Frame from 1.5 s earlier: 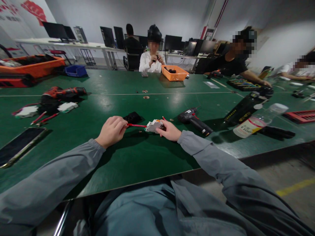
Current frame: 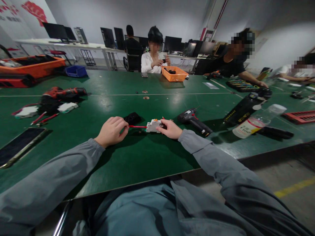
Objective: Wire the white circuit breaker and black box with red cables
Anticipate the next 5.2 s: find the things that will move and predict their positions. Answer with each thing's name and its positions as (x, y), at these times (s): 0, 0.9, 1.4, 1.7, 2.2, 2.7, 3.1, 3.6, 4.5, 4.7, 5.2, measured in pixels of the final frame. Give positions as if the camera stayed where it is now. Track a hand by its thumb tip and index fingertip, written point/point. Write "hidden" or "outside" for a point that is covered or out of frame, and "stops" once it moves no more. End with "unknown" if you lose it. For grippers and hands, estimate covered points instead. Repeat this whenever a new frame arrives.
white circuit breaker: (155, 127) (155, 127) (155, 130) (154, 130) (155, 130) (155, 130) (155, 130) (159, 140) (156, 130) stops
red cable with ring terminals: (135, 127) (136, 129) (136, 131) (135, 132) (136, 132) (136, 133) (135, 133) hidden hidden (136, 134) (139, 134)
black cordless drill: (192, 120) (192, 120) (192, 120) (192, 120) (192, 120) (194, 113) (185, 111) (169, 117) (189, 123) (186, 124) (193, 125)
left hand: (127, 128)/(128, 127) (130, 131)/(132, 130) (133, 133)/(132, 132) (134, 136)/(133, 134) (135, 138)/(135, 132) (135, 137)/(135, 132) (135, 138)/(134, 134) (152, 150)/(156, 136) (147, 134)/(147, 131) (138, 139)/(138, 134) (137, 134)/(136, 136)
right hand: (156, 128)/(156, 126) (157, 129)/(160, 129) (156, 132)/(159, 131) (159, 126)/(159, 123) (189, 125)/(193, 123) (191, 114)/(192, 116) (193, 101)/(179, 112) (179, 111)/(168, 118) (204, 123)/(180, 123) (200, 125)/(179, 124) (200, 119)/(187, 127)

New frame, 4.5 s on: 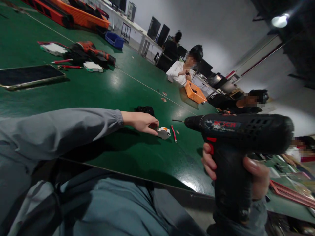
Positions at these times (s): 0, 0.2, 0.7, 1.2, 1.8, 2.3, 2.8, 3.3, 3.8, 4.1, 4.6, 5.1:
black cordless drill: (235, 152) (230, 151) (222, 152) (211, 145) (207, 141) (209, 142) (225, 140) (214, 141) (214, 139) (211, 139) stops
left hand: (157, 134)/(157, 130) (146, 133)/(147, 129) (146, 128)/(144, 128) (146, 128)/(144, 129) (148, 129)/(147, 129) (148, 131)/(146, 130) (161, 135)/(156, 129) (161, 134)/(158, 133) stops
right hand: (245, 158)/(208, 144) (238, 157)/(206, 143) (226, 150)/(205, 149) (212, 142)/(197, 145) (209, 137)/(195, 142) (210, 135)/(197, 140) (230, 132)/(212, 137) (217, 136)/(196, 142) (216, 133)/(198, 133) (213, 131)/(197, 133) (213, 130)/(196, 133) (212, 129)/(194, 133)

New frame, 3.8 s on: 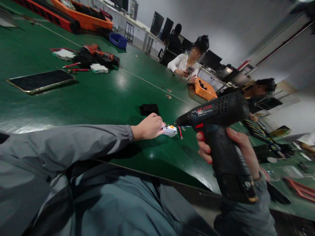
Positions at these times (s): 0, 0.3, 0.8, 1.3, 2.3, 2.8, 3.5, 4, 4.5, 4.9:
black cordless drill: (221, 134) (219, 134) (218, 134) (217, 133) (220, 136) (214, 125) (199, 132) stops
left hand: (166, 131)/(164, 129) (166, 131)/(164, 129) (166, 132)/(165, 129) (166, 132)/(164, 129) (166, 132)/(164, 130) (163, 130)/(162, 127) (162, 130)/(161, 126) (148, 115)/(146, 117) (150, 125)/(147, 125) (150, 126)/(147, 126)
right hand: (223, 129)/(204, 129) (221, 127)/(203, 129) (221, 126)/(202, 129) (220, 124)/(200, 129) (224, 128)/(203, 134) (210, 124)/(202, 126) (193, 133)/(200, 136) (179, 132)/(180, 126) (174, 133)/(170, 130) (173, 134)/(170, 132)

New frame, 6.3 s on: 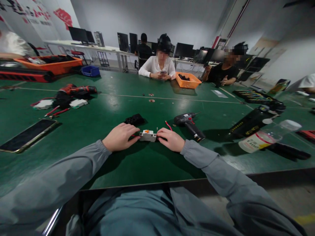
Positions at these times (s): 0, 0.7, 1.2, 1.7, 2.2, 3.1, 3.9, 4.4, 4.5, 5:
white circuit breaker: (148, 136) (145, 138) (139, 138) stops
red cable with ring terminals: (169, 126) (170, 128) (161, 137) (157, 140) (156, 140) stops
left hand: (139, 137)/(140, 132) (142, 142)/(149, 134) (142, 141)/(143, 135) stops
right hand: (158, 139)/(154, 138) (170, 131)/(172, 130) (165, 140)/(165, 137) (157, 142)/(158, 141) (156, 142)/(157, 141) (154, 142)/(156, 141) (153, 142)/(155, 142) (156, 143)/(160, 144) stops

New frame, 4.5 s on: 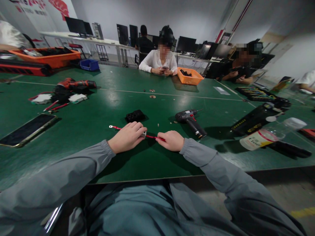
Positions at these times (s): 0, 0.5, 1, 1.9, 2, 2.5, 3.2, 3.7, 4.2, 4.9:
red cable with ring terminals: (118, 128) (118, 128) (118, 129) (112, 128) (112, 127) (109, 130) stops
red cable with ring terminals: (157, 138) (155, 136) (154, 134) (153, 132) (153, 132) (153, 137) stops
left hand: (143, 137)/(147, 132) (144, 137)/(146, 131) (143, 136)/(146, 131) (141, 133)/(141, 128) (140, 133)/(141, 128) (141, 139)/(142, 133) stops
right hand: (156, 139)/(160, 140) (156, 138)/(160, 139) (155, 136)/(160, 137) (161, 138)/(164, 134) (164, 138)/(165, 134) (155, 128)/(153, 128) (177, 111)/(182, 110) (184, 123)/(189, 122) (184, 123)/(188, 122) (185, 115)/(188, 119)

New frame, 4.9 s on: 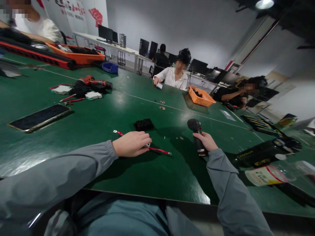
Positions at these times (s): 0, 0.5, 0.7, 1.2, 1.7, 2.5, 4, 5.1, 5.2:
black cordless drill: (197, 136) (215, 137) (217, 145) (194, 147) (189, 147) (191, 149) (200, 136) (195, 141) (195, 141)
right hand: (193, 133)/(195, 138) (216, 119)/(199, 132) (219, 128)/(199, 143) (193, 126)/(177, 143) (188, 128)/(175, 145) (185, 130)/(174, 146) (195, 136)/(202, 140) (168, 137)/(166, 135) (164, 135)/(162, 131)

